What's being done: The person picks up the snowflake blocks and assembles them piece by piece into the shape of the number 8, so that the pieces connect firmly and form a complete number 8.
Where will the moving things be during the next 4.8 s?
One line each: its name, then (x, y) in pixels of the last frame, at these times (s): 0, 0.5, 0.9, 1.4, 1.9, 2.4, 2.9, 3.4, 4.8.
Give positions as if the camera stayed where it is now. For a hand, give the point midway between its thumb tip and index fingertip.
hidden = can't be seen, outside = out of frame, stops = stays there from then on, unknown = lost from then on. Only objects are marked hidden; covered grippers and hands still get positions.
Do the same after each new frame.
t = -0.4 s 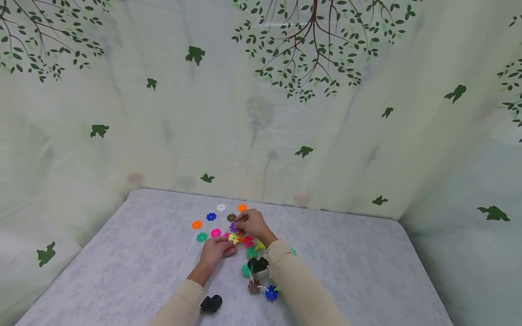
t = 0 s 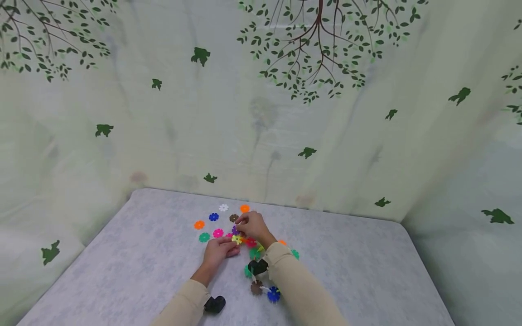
multicolored snowflake block assembly: (256, 262) (256, 261) (256, 261) (256, 261) (255, 263) (257, 264) (255, 269) (257, 270) (248, 269)
purple snowflake block: (236, 230) (237, 229) (235, 230) (235, 231) (232, 233) hidden hidden hidden (222, 247)
left hand: (228, 240) (228, 240) (228, 239) (227, 240) (226, 240) (230, 239) (230, 238) (232, 238) (216, 246)

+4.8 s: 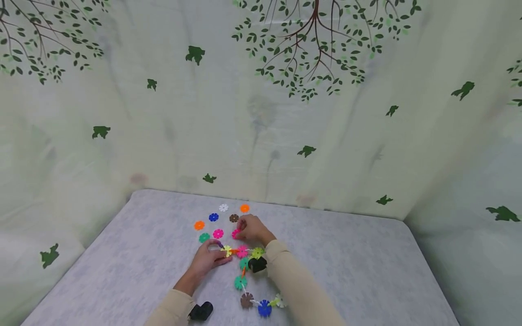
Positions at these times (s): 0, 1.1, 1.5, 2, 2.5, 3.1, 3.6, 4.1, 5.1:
multicolored snowflake block assembly: (248, 270) (264, 256) (266, 256) (265, 253) (263, 252) (261, 253) stops
purple snowflake block: (221, 247) (230, 235) (234, 235) (234, 234) (233, 234) (233, 234) (234, 234) (236, 234) (231, 235)
pink snowflake block: (237, 234) (252, 229) (248, 232) (242, 224) (235, 225) (230, 226) (231, 226) (231, 228) (226, 230)
left hand: (216, 247) (226, 236) stops
right hand: (230, 234) (242, 230) (240, 229) (235, 220) (227, 220) (222, 222) (224, 222) (224, 223) (218, 227)

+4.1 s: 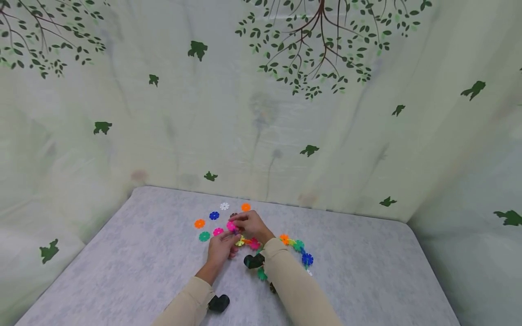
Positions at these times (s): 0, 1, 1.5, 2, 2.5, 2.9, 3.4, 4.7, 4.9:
pink snowflake block: (232, 226) (227, 229) (227, 229) (226, 229) (224, 232) (227, 236) stops
brown snowflake block: (235, 217) (235, 217) (235, 217) (235, 217) (235, 217) (235, 217) (238, 216) (233, 225) (231, 227)
left hand: (230, 232) (229, 234) (228, 234) (227, 234) (226, 236) (221, 237) stops
right hand: (224, 222) (219, 225) (219, 224) (219, 225) (217, 228) (228, 217) (233, 210) (223, 221) (222, 222)

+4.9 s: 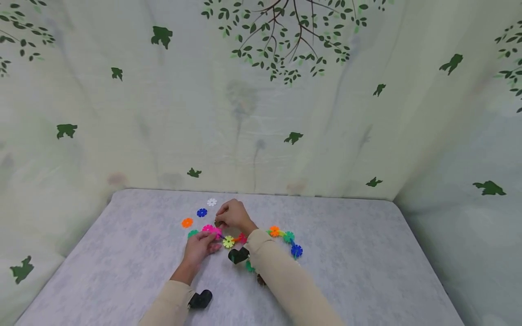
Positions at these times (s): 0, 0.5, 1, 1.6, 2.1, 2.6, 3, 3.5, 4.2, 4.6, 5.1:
multicolored snowflake block assembly: (247, 250) (260, 235) (261, 235) (262, 234) (262, 234) (249, 246) (257, 257) (256, 258) (269, 252) (279, 255) (279, 244)
purple snowflake block: (223, 238) (223, 239) (222, 238) (223, 239) (223, 240) (223, 242) (225, 253) (228, 256) (240, 254) stops
pink snowflake block: (216, 233) (217, 234) (216, 234) (216, 234) (216, 235) (217, 238) (218, 250) (220, 254) (232, 252) stops
brown snowflake block: (218, 224) (217, 226) (217, 226) (215, 226) (215, 227) (214, 231) (215, 243) (222, 243) (231, 244) stops
orange snowflake block: (230, 204) (230, 204) (230, 204) (230, 204) (230, 204) (230, 204) (226, 208) (228, 210) (237, 224) (252, 235) (235, 231)
left hand: (209, 233) (209, 234) (208, 235) (208, 235) (207, 236) (206, 237) (210, 242) (212, 243) (225, 241) stops
right hand: (209, 219) (208, 221) (208, 222) (205, 223) (205, 224) (204, 228) (216, 213) (221, 212) (229, 221) (243, 229) (227, 226)

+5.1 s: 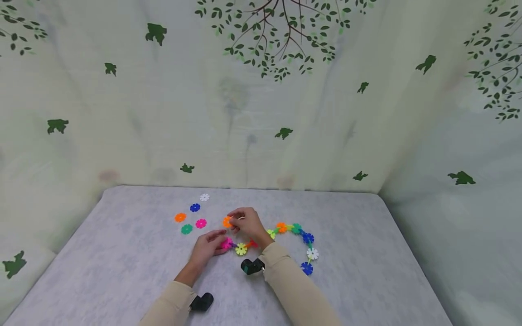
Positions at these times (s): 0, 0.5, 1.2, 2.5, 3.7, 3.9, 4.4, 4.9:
multicolored snowflake block assembly: (271, 235) (271, 236) (270, 237) (253, 251) (257, 250) (257, 252) (258, 248) (257, 248)
orange snowflake block: (228, 222) (227, 224) (225, 227) (223, 234) stops
white snowflake block: (205, 197) (205, 197) (205, 197) (205, 197) (222, 212) (226, 218) (228, 223) (227, 224)
right hand: (221, 219) (220, 219) (217, 223) (200, 198) (215, 212) (218, 217) (220, 221) (220, 221)

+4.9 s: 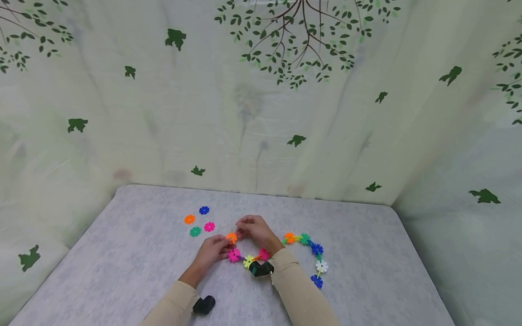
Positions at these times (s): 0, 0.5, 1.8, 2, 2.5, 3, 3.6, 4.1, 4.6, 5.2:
multicolored snowflake block assembly: (265, 254) (265, 255) (260, 258) (258, 261) (257, 262) (265, 261) (266, 255) (266, 256) (272, 251) (269, 252)
pink snowflake block: (234, 255) (234, 255) (233, 268) stops
brown snowflake block: (232, 247) (233, 247) (228, 262) stops
orange snowflake block: (232, 238) (231, 239) (222, 256) stops
white snowflake block: (237, 229) (235, 230) (221, 248) stops
pink snowflake block: (209, 226) (209, 226) (209, 226) (209, 226) (213, 226) (225, 221) (230, 234) (229, 236) (228, 238) (225, 239)
right hand: (229, 225) (227, 225) (215, 223) (207, 222) (207, 227) (218, 223) (223, 229) (221, 230) (220, 233) (216, 236)

